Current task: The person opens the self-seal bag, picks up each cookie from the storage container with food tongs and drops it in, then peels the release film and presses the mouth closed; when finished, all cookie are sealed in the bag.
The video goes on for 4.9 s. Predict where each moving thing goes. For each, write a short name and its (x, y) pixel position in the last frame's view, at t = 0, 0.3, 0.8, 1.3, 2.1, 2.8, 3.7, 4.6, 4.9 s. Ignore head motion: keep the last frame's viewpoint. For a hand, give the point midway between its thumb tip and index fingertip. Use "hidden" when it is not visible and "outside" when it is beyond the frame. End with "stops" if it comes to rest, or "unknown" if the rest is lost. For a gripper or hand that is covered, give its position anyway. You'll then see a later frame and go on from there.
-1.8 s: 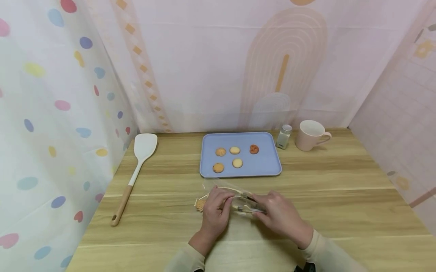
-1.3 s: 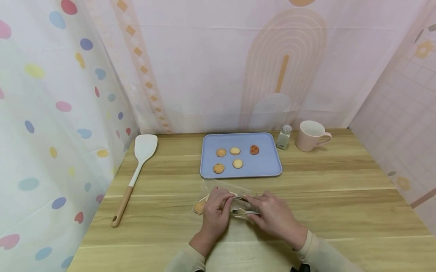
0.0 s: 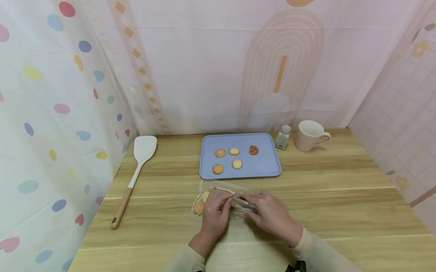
cream-tipped food tongs: (238, 202) (245, 205) (265, 205) (288, 194) (271, 161) (270, 158) (270, 156) (273, 160) (279, 168)
right hand: (233, 203) (244, 206) (266, 208) (288, 196) (268, 166) (266, 160) (266, 158) (272, 165) (279, 174)

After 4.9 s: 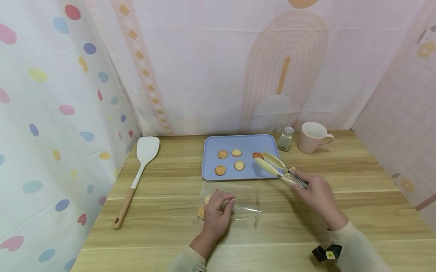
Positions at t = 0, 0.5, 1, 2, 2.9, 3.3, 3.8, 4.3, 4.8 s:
cream-tipped food tongs: (281, 170) (289, 188) (292, 207) (248, 205) (242, 202) (248, 205) (244, 203) (240, 203) (246, 204)
reddish-brown cookie: (258, 156) (258, 171) (258, 192) hidden (209, 197) (209, 198) (207, 198) (206, 201) (204, 202)
right hand: (281, 176) (292, 195) (294, 211) (248, 205) (242, 201) (247, 205) (243, 203) (237, 204) (244, 205)

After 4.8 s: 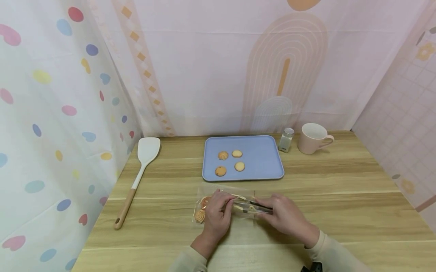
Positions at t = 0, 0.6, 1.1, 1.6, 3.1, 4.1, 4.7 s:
cream-tipped food tongs: (247, 205) (241, 202) (256, 207) (275, 200) (265, 167) (271, 168) (269, 167)
pale round cookie: (240, 166) (240, 166) (240, 166) (240, 166) (240, 166) (249, 163) (250, 161)
right hand: (244, 206) (238, 204) (255, 207) (275, 201) (262, 170) (269, 170) (266, 171)

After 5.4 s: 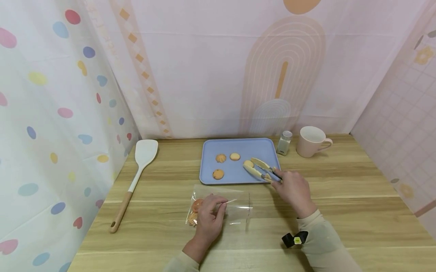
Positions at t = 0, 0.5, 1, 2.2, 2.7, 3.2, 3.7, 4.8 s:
cream-tipped food tongs: (264, 171) (264, 171) (270, 174) (272, 212) (260, 208) (247, 207) (241, 206) (240, 207)
pale round cookie: (249, 164) (246, 165) (248, 166) (241, 204) (232, 203) hidden hidden hidden
right hand: (263, 175) (261, 175) (269, 180) (273, 215) (262, 209) (248, 207) (240, 207) (240, 208)

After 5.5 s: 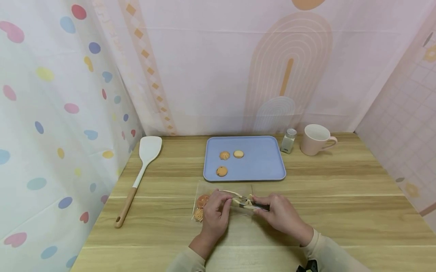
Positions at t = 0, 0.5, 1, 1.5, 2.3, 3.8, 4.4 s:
cream-tipped food tongs: (242, 201) (243, 201) (249, 201) (257, 206) (254, 208) (263, 163) (259, 161)
right hand: (242, 203) (242, 203) (250, 203) (256, 209) (253, 210) (261, 166) (256, 163)

